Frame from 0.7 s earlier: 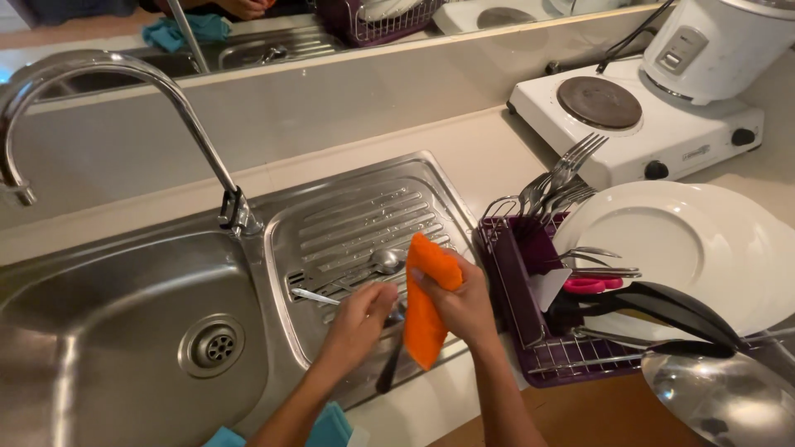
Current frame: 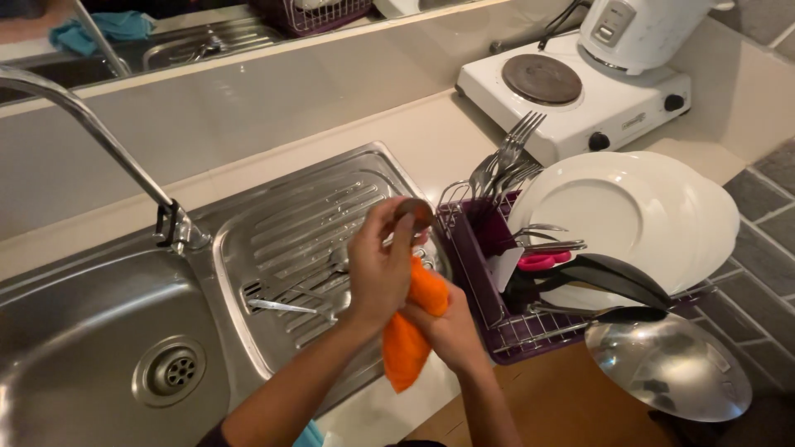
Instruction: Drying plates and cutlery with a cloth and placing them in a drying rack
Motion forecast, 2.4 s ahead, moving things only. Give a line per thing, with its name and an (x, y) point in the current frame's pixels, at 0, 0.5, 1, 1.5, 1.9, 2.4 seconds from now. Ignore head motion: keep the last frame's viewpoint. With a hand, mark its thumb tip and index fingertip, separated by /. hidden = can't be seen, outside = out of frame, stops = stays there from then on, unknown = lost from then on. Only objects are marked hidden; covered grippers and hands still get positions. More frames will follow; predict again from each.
orange cloth: (411, 325) (431, 348) (437, 349) (438, 350) (435, 311) (377, 270)
metal spoon: (412, 236) (521, 218) hidden hidden hidden hidden
metal spoon: hidden hidden hidden (322, 274) (335, 239) (349, 295)
left hand: (409, 218)/(408, 203) (510, 219)/(524, 210) (406, 255)/(413, 246) (314, 273)/(309, 277) (323, 253)/(326, 264) (337, 319)/(342, 319)
right hand: (399, 306)/(403, 293) (432, 328)/(441, 317) (436, 329)/(442, 327) (437, 330)/(442, 327) (442, 294)/(459, 276) (372, 236)/(382, 252)

